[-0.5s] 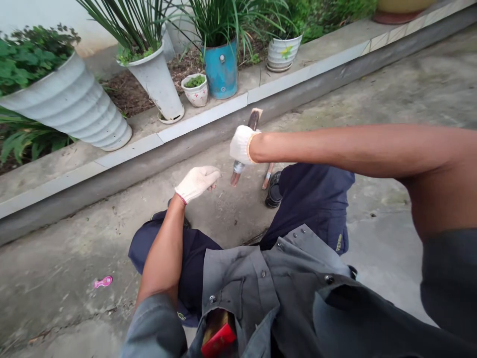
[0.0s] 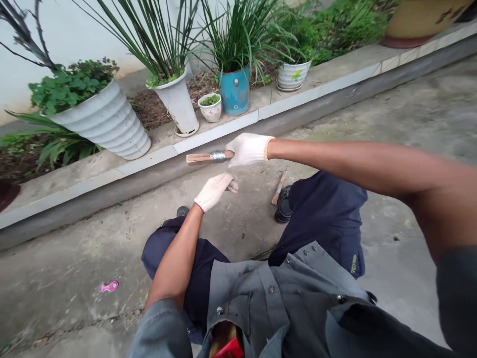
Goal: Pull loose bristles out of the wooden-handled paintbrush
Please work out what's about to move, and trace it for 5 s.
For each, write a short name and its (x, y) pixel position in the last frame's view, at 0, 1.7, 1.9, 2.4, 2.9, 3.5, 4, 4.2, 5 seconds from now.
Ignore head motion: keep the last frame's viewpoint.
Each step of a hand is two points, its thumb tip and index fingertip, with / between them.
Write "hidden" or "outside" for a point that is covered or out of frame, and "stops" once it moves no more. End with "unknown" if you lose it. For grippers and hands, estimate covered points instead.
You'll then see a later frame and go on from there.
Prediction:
wooden stick with thick silver wire coil: (222, 155) (241, 171) (228, 161) (240, 144) (246, 160) (250, 152) (239, 156) (236, 145) (241, 162)
wooden stick with thin wire wrapping: (279, 188) (273, 194) (271, 192) (271, 180) (271, 176) (269, 184) (270, 182) (270, 183) (267, 185)
left hand: (233, 176)/(236, 182) (221, 175)/(222, 182) (220, 169)/(223, 175) (236, 166)/(237, 171) (237, 160)/(235, 169) (239, 172)/(243, 177) (236, 158)/(237, 169) (248, 167)/(249, 174) (238, 163)/(238, 170)
right hand: (230, 164)/(235, 160) (237, 162)/(248, 164) (237, 164)/(237, 163) (244, 143)/(245, 145) (253, 162)/(254, 160) (248, 152)/(251, 152) (243, 162)/(244, 161) (243, 146)/(246, 147) (248, 162)/(249, 164)

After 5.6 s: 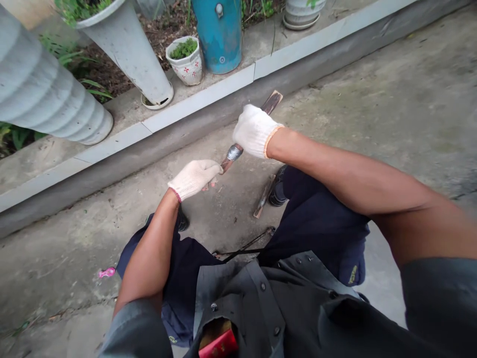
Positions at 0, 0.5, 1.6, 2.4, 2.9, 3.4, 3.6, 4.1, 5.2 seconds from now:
wooden stick with thick silver wire coil: (243, 140) (221, 144) (220, 148) (231, 168) (246, 140) (226, 158) (221, 136) (242, 164) (237, 179)
wooden stick with thin wire wrapping: (264, 197) (262, 199) (263, 200) (259, 201) (264, 204) (256, 205) (256, 207) (258, 209) (250, 208)
left hand: (219, 170)/(221, 177) (222, 157)/(226, 166) (227, 161)/(233, 174) (225, 167)/(225, 175) (236, 180)/(239, 184) (221, 164)/(219, 174) (232, 169)/(234, 177) (219, 179)/(220, 183) (213, 172)/(214, 176)
right hand: (244, 141)/(248, 142) (228, 154)/(230, 149) (228, 157)/(232, 152) (241, 165)/(241, 166) (246, 142)/(248, 143) (238, 160)/(239, 160) (231, 140)/(233, 139) (244, 168)/(245, 169) (249, 175)/(248, 175)

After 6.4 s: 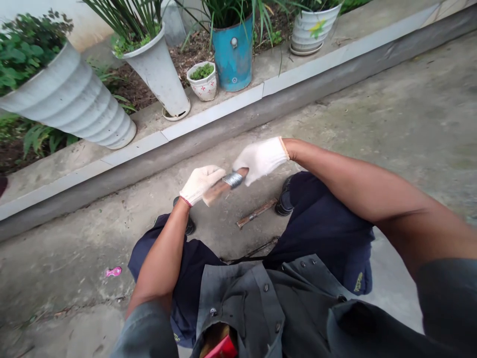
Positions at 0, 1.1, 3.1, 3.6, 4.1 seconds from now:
wooden stick with thick silver wire coil: (236, 177) (231, 169) (229, 158) hidden hidden
wooden stick with thin wire wrapping: (256, 214) (255, 210) (264, 237) (260, 232) (261, 231)
left hand: (224, 173)/(224, 180) (232, 175)/(232, 185) (229, 177)/(228, 186) (228, 184)/(226, 194) (234, 178)/(232, 188)
right hand: (247, 183)/(247, 178) (240, 172)/(242, 169) (242, 167)/(244, 166) unknown

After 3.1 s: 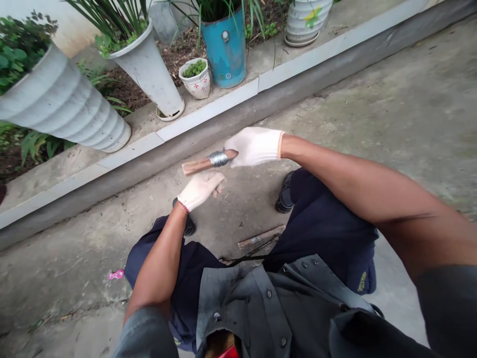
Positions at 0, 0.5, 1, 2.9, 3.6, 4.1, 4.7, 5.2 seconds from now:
wooden stick with thick silver wire coil: (223, 157) hidden hidden (233, 175) (221, 145) (227, 131) (233, 117) (232, 122)
wooden stick with thin wire wrapping: (261, 238) (258, 233) (258, 231) (251, 238) (252, 237) (254, 239) (248, 240) (242, 240)
left hand: (224, 177)/(224, 186) (223, 185)/(221, 194) (228, 178)/(227, 188) (226, 180)/(225, 187) (236, 182)/(238, 185) (234, 185)/(233, 177) (221, 174)/(221, 169) (224, 182)/(225, 176)

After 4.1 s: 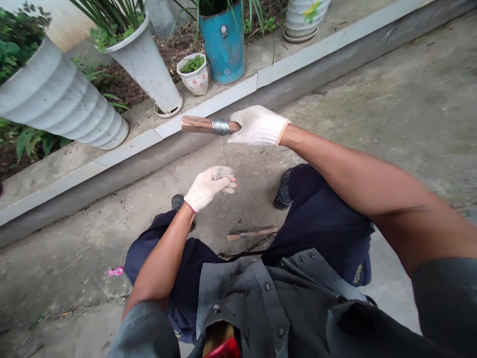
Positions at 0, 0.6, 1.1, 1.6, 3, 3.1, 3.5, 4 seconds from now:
wooden stick with thick silver wire coil: (225, 127) (232, 113) (231, 117) (230, 123) (232, 169) (228, 157) (243, 134) (233, 177)
wooden stick with thin wire wrapping: (252, 234) (247, 235) (241, 235) (246, 233) (250, 236) (251, 236) stops
left hand: (232, 181)/(232, 173) (220, 170)/(219, 165) (223, 178)/(224, 172) (223, 178)/(225, 175) (217, 173)/(217, 176) (221, 173)/(222, 177) (229, 179)/(233, 181) (217, 171)/(220, 176)
right hand: (229, 139)/(235, 135) (231, 131)/(242, 129) (229, 129)/(241, 126) (236, 126)/(245, 126) (244, 172)/(247, 168) (238, 162)/(242, 159) (245, 137)/(249, 137) (241, 177)/(243, 172)

